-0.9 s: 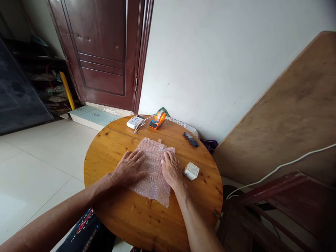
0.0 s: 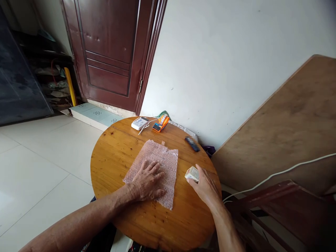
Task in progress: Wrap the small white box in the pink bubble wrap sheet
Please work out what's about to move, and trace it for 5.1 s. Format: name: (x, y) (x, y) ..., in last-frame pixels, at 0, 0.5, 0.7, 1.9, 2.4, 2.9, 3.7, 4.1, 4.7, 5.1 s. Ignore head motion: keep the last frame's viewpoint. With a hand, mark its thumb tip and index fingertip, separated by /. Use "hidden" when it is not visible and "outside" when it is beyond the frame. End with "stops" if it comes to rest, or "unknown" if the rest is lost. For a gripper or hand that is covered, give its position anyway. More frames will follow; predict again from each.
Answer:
pink bubble wrap sheet: (154, 172) (158, 171) (158, 173) (154, 168) (154, 168) (154, 168) (160, 163) (165, 160) (163, 161) (163, 165)
small white box: (192, 174) (166, 157) (160, 162) (159, 162) (160, 162) (159, 162) (161, 163) (161, 164) (161, 166) (160, 169)
left hand: (167, 194)/(166, 174) (150, 167)/(154, 161) (148, 169)/(147, 167) (95, 189)/(94, 193) unknown
right hand: (190, 175)/(193, 161) (165, 160)/(168, 152) (160, 166)/(161, 153) (161, 169)/(161, 156) (161, 168)/(161, 157) (161, 169)/(162, 153) (161, 169)/(160, 155) (187, 155)/(173, 150) (168, 163)/(169, 166) (167, 165)/(170, 170)

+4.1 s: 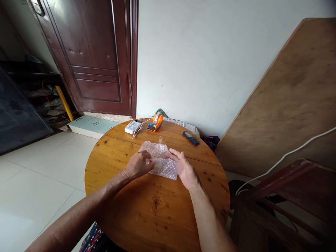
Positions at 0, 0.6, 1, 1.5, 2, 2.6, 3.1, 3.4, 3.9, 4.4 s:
pink bubble wrap sheet: (160, 160) (159, 162) (159, 166) (155, 161) (152, 162) (151, 160) (160, 160) (160, 164) (164, 166) (163, 162)
left hand: (152, 163)/(151, 164) (155, 163)/(153, 163) (154, 165)/(153, 164) (154, 164)/(152, 164) (136, 161)/(135, 158) (142, 164)/(140, 166) (152, 170)/(160, 168) (152, 172)/(155, 176) (155, 172)/(158, 171) (157, 175)/(160, 169)
right hand: (182, 151)/(168, 149) (164, 163)/(166, 166) (164, 165)/(168, 170) (155, 170)/(153, 172) (154, 172)/(149, 168) (151, 173)/(149, 167) (160, 170)/(155, 157) (168, 164)/(162, 157) (175, 168)/(181, 164) (167, 170)/(170, 172)

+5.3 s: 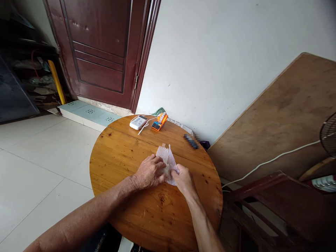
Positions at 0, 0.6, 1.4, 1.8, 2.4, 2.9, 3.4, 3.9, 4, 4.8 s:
left hand: (164, 174)/(166, 169) (165, 175)/(165, 165) (163, 173)/(164, 162) (165, 169)/(162, 164) (162, 172)/(163, 164) (165, 172)/(166, 171) (163, 173)/(165, 168) (163, 174)/(165, 165) (163, 175)/(167, 163) (164, 174)/(166, 168)
right hand: (172, 170)/(175, 175) (167, 162)/(165, 161) (164, 174)/(162, 157) (165, 176)/(166, 153) (170, 168)/(170, 155) (171, 167)/(168, 153) (170, 162)/(168, 161) (168, 163)/(163, 163) (168, 163)/(163, 164) (164, 155)/(165, 155)

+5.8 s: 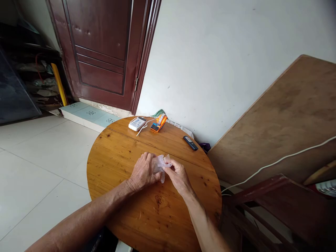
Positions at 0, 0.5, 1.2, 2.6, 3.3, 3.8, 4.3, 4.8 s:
pink bubble wrap sheet: (160, 166) (159, 173) (158, 173) (157, 170) stops
left hand: (159, 172)/(156, 158) (157, 175)/(159, 168) (159, 172)/(155, 156) (157, 165)/(156, 156) (156, 162)/(155, 154) (155, 162)/(156, 163) stops
right hand: (163, 165)/(162, 166) (161, 182)/(159, 169) (162, 165)/(159, 168) (161, 157)/(160, 160) stops

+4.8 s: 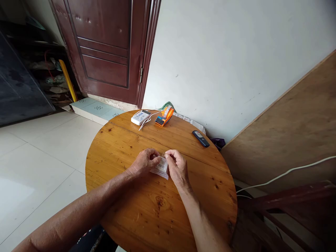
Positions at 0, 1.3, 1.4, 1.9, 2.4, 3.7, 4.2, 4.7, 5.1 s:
left hand: (159, 158)/(158, 159) (157, 157)/(160, 159) (158, 157)/(160, 159) (159, 159)/(159, 158) (159, 158)/(159, 158) (159, 161)/(161, 161) (163, 168)/(164, 164) stops
right hand: (167, 155)/(165, 156) (167, 160)/(162, 161) (167, 163)/(161, 161) (167, 163)/(162, 161) (167, 164)/(162, 164) (168, 152)/(169, 148) (169, 147)/(168, 144) (166, 149)/(165, 148) (167, 153)/(165, 154)

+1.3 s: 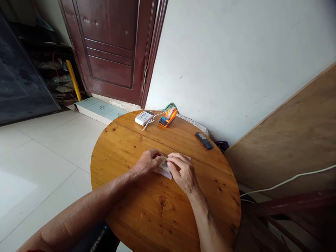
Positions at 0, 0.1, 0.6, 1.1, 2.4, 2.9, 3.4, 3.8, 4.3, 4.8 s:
left hand: (161, 158)/(163, 160) (161, 158)/(163, 160) (162, 159)/(162, 159) (162, 159)/(162, 159) (162, 162)/(164, 161) (166, 169)/(167, 165) (166, 170)/(166, 166) (166, 169)/(167, 165) (167, 170)/(167, 162) (166, 169)/(166, 161)
right hand: (170, 161)/(166, 162) (170, 164)/(165, 162) (171, 164)/(166, 162) (170, 165)/(165, 165) (171, 153)/(172, 149) (173, 148)/(171, 145) (169, 150)/(168, 149) (171, 154)/(168, 155) (170, 158)/(167, 163) (174, 157)/(169, 160)

